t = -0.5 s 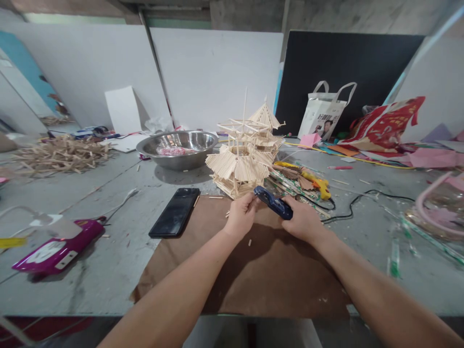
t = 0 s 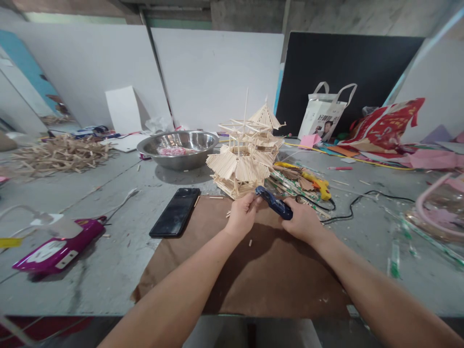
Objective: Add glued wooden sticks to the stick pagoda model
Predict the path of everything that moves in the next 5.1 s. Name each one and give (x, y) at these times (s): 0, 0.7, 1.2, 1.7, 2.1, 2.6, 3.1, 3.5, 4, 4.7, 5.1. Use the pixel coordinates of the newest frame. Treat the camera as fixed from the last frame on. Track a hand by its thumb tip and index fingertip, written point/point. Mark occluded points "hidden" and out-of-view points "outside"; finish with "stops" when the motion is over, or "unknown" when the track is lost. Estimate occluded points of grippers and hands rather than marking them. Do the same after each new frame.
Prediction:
blue cutting pliers: (276, 204) (275, 203) (276, 204) (275, 204) (275, 204) (276, 202) (274, 206) (269, 212) stops
short wooden stick: (256, 197) (256, 198) (258, 199) (255, 199) (255, 200) (256, 198) (241, 185) (235, 135) (239, 129) stops
left hand: (259, 200)/(261, 207) (258, 202)/(263, 203) (258, 204)/(263, 202) (258, 203)/(261, 205) (258, 203)/(260, 205) (261, 201)/(260, 204) (248, 180)/(249, 187) (238, 135)/(237, 139) (241, 130)/(240, 134) stops
right hand: (284, 218)/(280, 209) (284, 219)/(279, 200) (283, 219)/(279, 198) (283, 218)/(280, 202) (283, 218)/(280, 203) (285, 216)/(283, 204) (285, 217)/(280, 206) (281, 220)/(276, 209) stops

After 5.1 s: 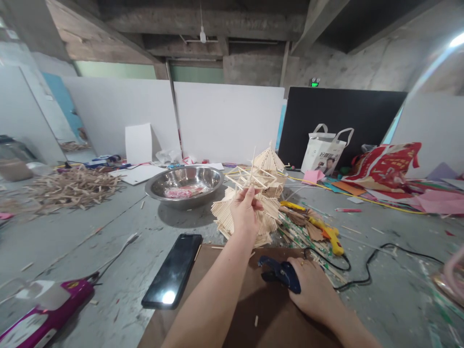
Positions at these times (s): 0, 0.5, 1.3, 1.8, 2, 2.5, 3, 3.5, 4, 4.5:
yellow hot glue gun: (327, 231) (327, 231) (327, 231) (327, 231) (328, 225) (332, 211) (337, 213) (359, 193) (347, 210) (348, 210)
short wooden stick: (252, 185) (250, 186) (250, 186) (257, 187) (263, 191) (278, 200) (284, 203) (286, 209) (286, 204) (286, 205)
left hand: (253, 187)/(254, 189) (254, 187)/(253, 190) (253, 187)/(252, 191) (260, 189)/(257, 193) (266, 192)/(265, 196) (284, 204)/(282, 205) (287, 209)/(286, 209) (288, 212)/(292, 211) (284, 209)/(288, 207) (284, 210)/(289, 207)
right hand: (295, 283)/(286, 265) (288, 285)/(286, 263) (283, 293)/(286, 262) (321, 230)/(325, 234) unknown

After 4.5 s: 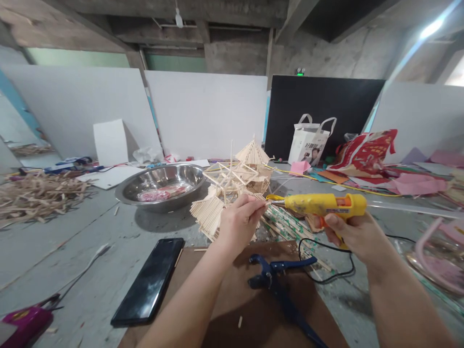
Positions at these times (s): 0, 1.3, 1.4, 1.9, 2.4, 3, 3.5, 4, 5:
short wooden stick: (266, 203) (256, 199) (256, 200) (258, 201) (259, 202) (259, 202) (259, 201) (259, 201) (243, 191)
left hand: (263, 209)/(269, 205) (250, 194)/(251, 199) (250, 194)/(249, 198) (252, 195)/(250, 197) (253, 196)/(252, 197) (253, 196)/(252, 198) (253, 196)/(251, 197) (252, 195)/(252, 198) (243, 192)/(241, 195)
right hand: (322, 217)/(323, 228) (323, 221)/(324, 232) (320, 223)/(324, 234) (317, 225)/(319, 227) stops

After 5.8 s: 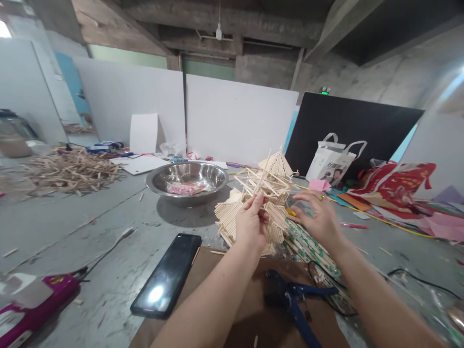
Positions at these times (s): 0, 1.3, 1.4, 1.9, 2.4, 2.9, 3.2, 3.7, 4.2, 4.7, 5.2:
right hand: (295, 207)/(294, 200) (273, 202)/(274, 195) stops

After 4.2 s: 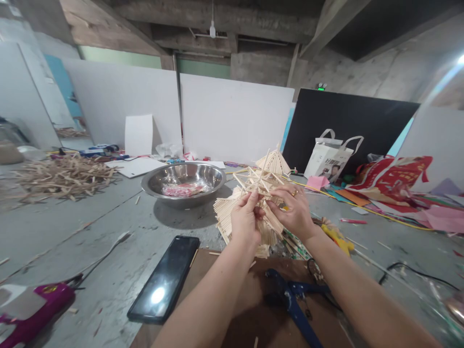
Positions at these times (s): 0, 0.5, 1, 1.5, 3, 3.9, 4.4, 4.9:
right hand: (269, 201)/(270, 195) (270, 202)/(269, 195) (269, 201)/(269, 195) (269, 202)/(269, 195) (269, 201)/(269, 195) (281, 202)/(277, 192) (343, 234)/(343, 238) (336, 248)/(344, 258)

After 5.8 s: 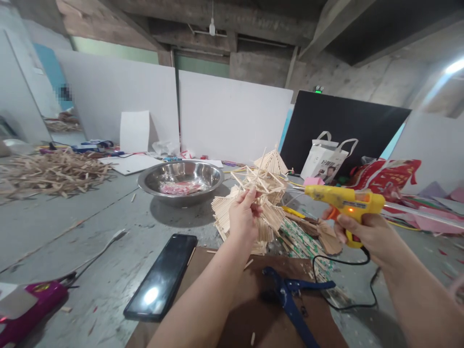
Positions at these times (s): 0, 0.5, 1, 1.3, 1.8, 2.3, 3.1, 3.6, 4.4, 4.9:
yellow hot glue gun: hidden hidden (302, 199) (303, 197) (305, 198) (303, 196) (270, 184) (271, 184) (327, 185) (343, 237)
right hand: (335, 216)/(328, 217) (309, 213)/(316, 224) (305, 213)/(306, 218) (303, 213)/(303, 216) (303, 211)/(301, 209) (303, 211)/(302, 212) (271, 199)/(270, 198) (273, 198)/(267, 192) (325, 192)/(325, 200) (336, 232)/(336, 243)

